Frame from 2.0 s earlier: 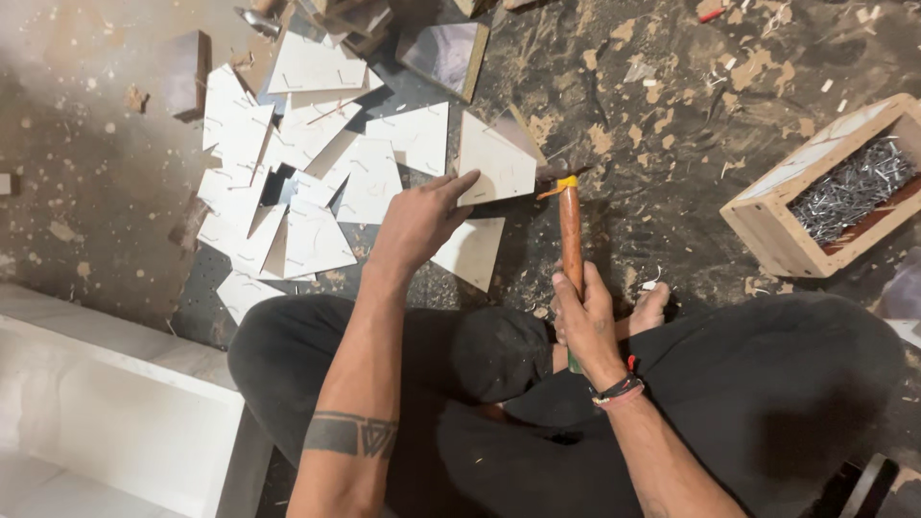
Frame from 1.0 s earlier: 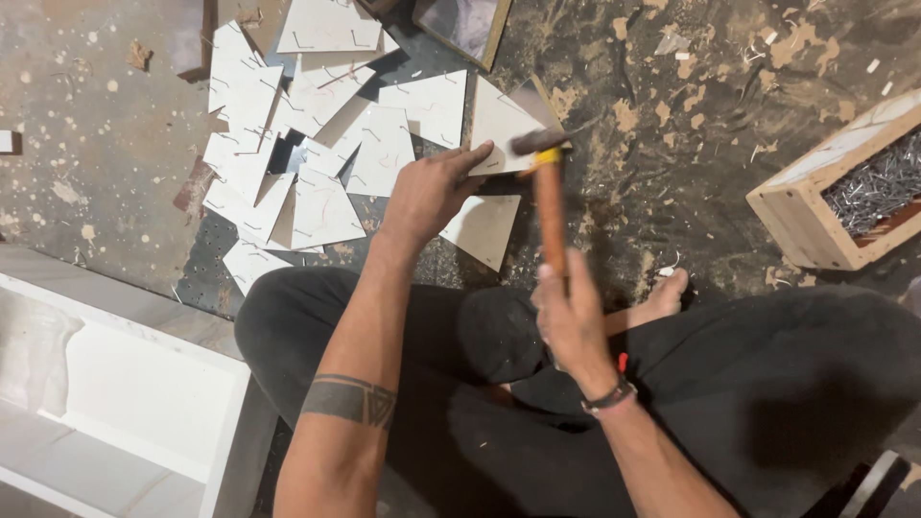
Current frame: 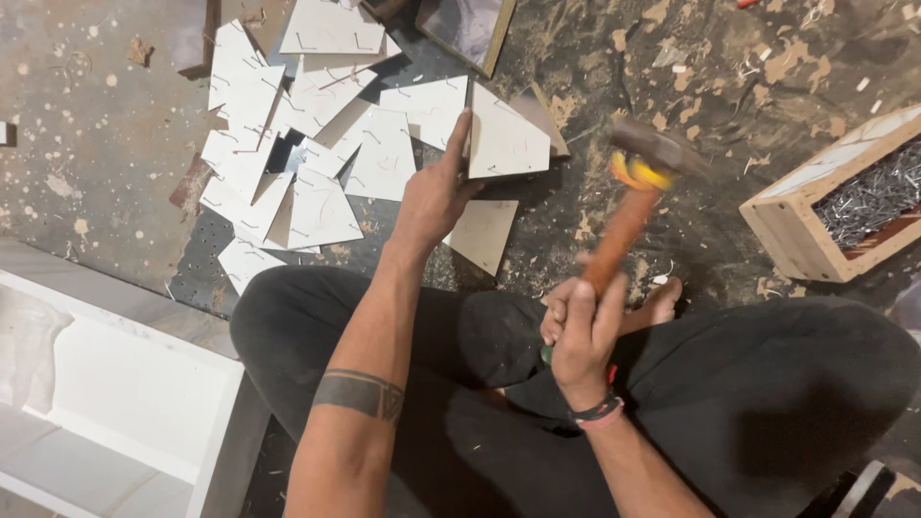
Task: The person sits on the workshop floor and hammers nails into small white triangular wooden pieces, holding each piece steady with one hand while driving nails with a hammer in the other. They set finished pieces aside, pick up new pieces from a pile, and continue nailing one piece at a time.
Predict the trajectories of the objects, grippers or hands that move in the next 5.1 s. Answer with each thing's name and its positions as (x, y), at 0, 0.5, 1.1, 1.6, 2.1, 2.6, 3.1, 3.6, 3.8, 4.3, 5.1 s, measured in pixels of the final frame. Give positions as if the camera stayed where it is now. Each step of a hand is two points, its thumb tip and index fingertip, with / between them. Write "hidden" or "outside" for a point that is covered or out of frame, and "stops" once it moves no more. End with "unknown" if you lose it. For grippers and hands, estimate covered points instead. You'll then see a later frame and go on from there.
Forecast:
wooden-handled hammer with yellow band: (622, 230) (524, 235) (526, 230) (562, 213) (666, 196) stops
white trapezoid panel with nailed-on wooden side: (505, 137) (505, 136) (504, 132) (499, 135) (561, 235) (622, 167) (604, 167) (638, 154) (616, 159) stops
gray-brown laminated wooden block: (543, 119) (543, 119) (543, 119) (543, 119) (543, 119) (536, 118) (533, 142) (554, 188) (560, 206) (586, 157) (560, 158)
left hand: (478, 189)/(462, 111) (481, 185)/(457, 114) (481, 188)/(456, 115) (479, 190)/(452, 114) (509, 220)/(532, 186) (509, 182)/(489, 117) (524, 184)/(479, 138) (497, 201)/(493, 167) (495, 206)/(501, 168) (548, 208)/(568, 140) (487, 182)/(501, 138)
right hand: (578, 278)/(572, 260) (529, 280)/(526, 282) (533, 267)/(537, 271) (563, 256)/(557, 253) (627, 205)/(606, 193) (636, 206)/(644, 189) (626, 202)/(632, 187) (652, 197)/(650, 172) (636, 201)/(637, 173) (641, 201)/(642, 175) (646, 199)/(645, 174)

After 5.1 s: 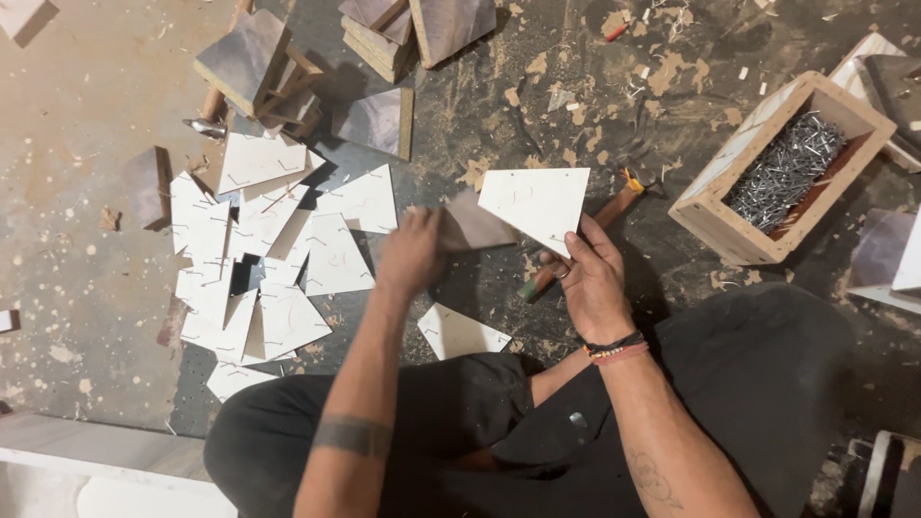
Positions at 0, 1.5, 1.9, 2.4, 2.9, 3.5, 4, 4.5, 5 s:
white trapezoid panel with nailed-on wooden side: (538, 203) (487, 190) (490, 189) (493, 190) (495, 191) (495, 199) (500, 207) stops
gray-brown laminated wooden block: (476, 223) (462, 236) (459, 238) (459, 243) (460, 242) (448, 253) (451, 270) (444, 276) (443, 268)
left hand: (436, 250)/(437, 207) (463, 229)/(440, 200) (463, 228)/(449, 214) (461, 229)/(451, 217) (459, 229)/(452, 218) (450, 223)/(448, 212) (471, 237)/(454, 212) (493, 258)/(446, 198) (513, 268)/(456, 203)
right hand: (570, 235)/(565, 211) (518, 217)/(527, 180) (535, 222)/(537, 200) (540, 221)/(542, 210) (540, 223)/(544, 215) (519, 249)/(525, 241) (513, 262)/(521, 254) (511, 262)/(507, 246) (515, 257)/(514, 244)

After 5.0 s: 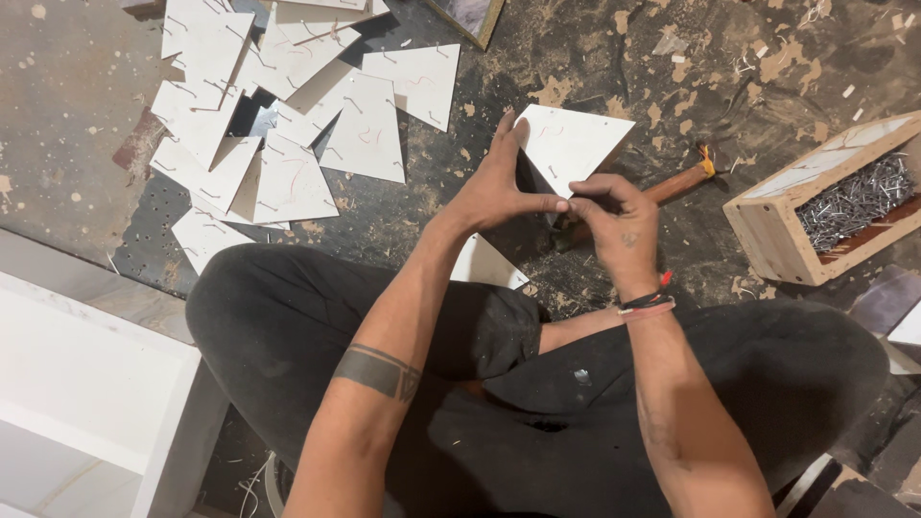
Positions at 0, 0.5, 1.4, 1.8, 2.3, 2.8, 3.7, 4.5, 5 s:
wooden-handled hammer with yellow band: (656, 194) (656, 194) (656, 194) (656, 194) (656, 194) (679, 205) (650, 212) (627, 212) (675, 200)
left hand: (561, 211)/(515, 121) (568, 208)/(519, 120) (567, 216)/(545, 129) (569, 213)/(543, 131) (569, 214)/(541, 135) (566, 210)/(537, 134) (568, 215)/(544, 137) (572, 219)/(527, 121) (578, 218)/(531, 128)
right hand: (571, 200)/(576, 186) (579, 197)/(578, 184) (555, 158)/(570, 160) (559, 162)/(576, 163) (640, 151)/(646, 156) (657, 203)/(654, 202) (688, 284)/(701, 232) (678, 279)/(678, 216) (680, 244)/(695, 197)

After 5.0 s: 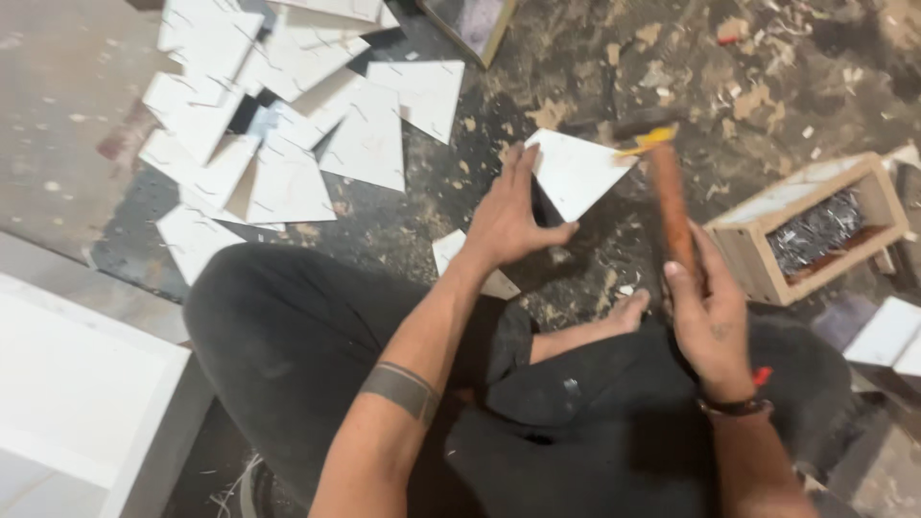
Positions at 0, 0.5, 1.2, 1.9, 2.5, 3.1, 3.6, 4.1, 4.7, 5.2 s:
wooden-handled hammer with yellow band: (673, 216) (696, 226) (737, 238) (615, 255) (615, 255) (615, 255) (606, 255) (659, 259) (649, 233) (631, 221)
white trapezoid panel with nailed-on wooden side: (577, 170) (614, 189) (614, 189) (614, 189) (614, 189) (614, 189) (614, 189) (614, 189) (607, 181) (625, 189)
gray-brown laminated wooden block: (545, 206) (586, 214) (586, 214) (586, 214) (586, 214) (586, 214) (586, 214) (586, 214) (579, 213) (589, 218)
left hand: (573, 232)/(530, 144) (540, 224)/(535, 179) (481, 215)/(490, 195) (519, 281)/(532, 259) (537, 270)/(534, 258) (542, 255)/(546, 242) (521, 209)/(526, 199) (537, 158)/(542, 144) (563, 165)/(564, 144) (572, 179)/(575, 124)
right hand: (672, 259)/(685, 216) (679, 255)/(676, 237) (700, 265)/(699, 260) (736, 228)/(741, 220) (782, 227)/(787, 223) (553, 264)/(550, 250) (583, 258)/(643, 226) (639, 279)/(637, 271) (619, 289)/(641, 249) (635, 271)/(663, 221)

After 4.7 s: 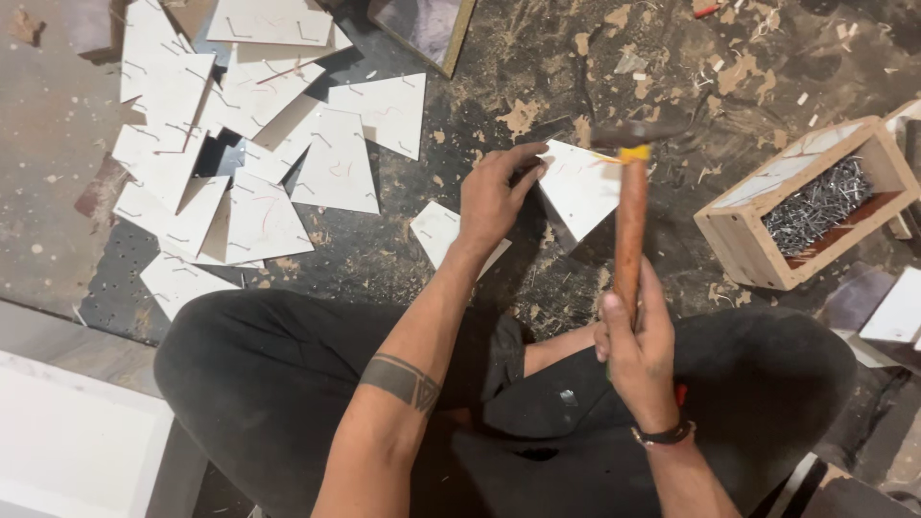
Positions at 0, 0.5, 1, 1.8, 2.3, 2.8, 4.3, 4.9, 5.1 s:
wooden-handled hammer with yellow band: (629, 237) (604, 231) (696, 243) (675, 246) (661, 250) (625, 291) (599, 303) (774, 274) (778, 263)
white trapezoid panel with nailed-on wooden side: (583, 184) (602, 192) (600, 196) (608, 211) (608, 218) (609, 215) (632, 216) (680, 140) (678, 139)
gray-brown laminated wooden block: (555, 223) (565, 228) (567, 233) (579, 248) (583, 256) (586, 253) hidden (655, 180) (655, 182)
left hand: (539, 170)/(538, 147) (550, 183)/(545, 127) (541, 199)/(548, 166) (548, 217)/(556, 156) (551, 224)/(564, 175) (552, 222)/(566, 173) (565, 225)/(570, 182) (594, 175)/(583, 173) (632, 151)/(632, 172)
right hand: (605, 297)/(626, 251) (618, 279)/(642, 225) (662, 289)/(675, 255) (656, 299)/(670, 260) (649, 299)/(660, 261) (649, 357)/(663, 302) (648, 357)/(654, 305) (729, 343)/(756, 296) (725, 337)/(755, 292)

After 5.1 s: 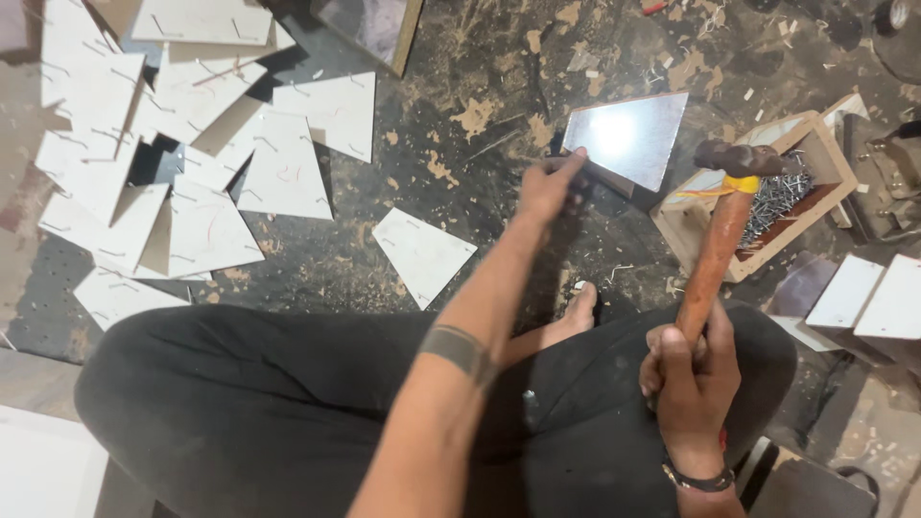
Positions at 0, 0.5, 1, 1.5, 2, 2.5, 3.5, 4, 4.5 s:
wooden-handled hammer with yellow band: (714, 262) (734, 264) (587, 212) (598, 195) stops
white trapezoid panel with nailed-on wooden side: (627, 137) (519, 123) (475, 165) (532, 166) stops
gray-brown laminated wooden block: (607, 180) (556, 141) (488, 196) (547, 218) stops
white trapezoid panel with nails: (422, 255) (422, 255) (422, 255) (422, 255) (427, 165) (514, 178) (483, 171) (475, 169) (459, 157)
left hand: (586, 149)/(587, 169) (550, 166)/(544, 134) (424, 179)/(422, 162) (397, 243)/(374, 211) (425, 232)/(432, 222) (460, 203)/(454, 167) (439, 202)/(437, 162) (435, 201)/(427, 180) (417, 189)/(406, 173)
right hand: (674, 333)/(702, 287) (669, 314)/(687, 278) (556, 244)/(578, 214) (509, 248)/(520, 221) (462, 266)/(472, 230) (538, 243)/(539, 223) (514, 216)/(534, 188) (504, 220)/(506, 203) (494, 205)/(497, 197)

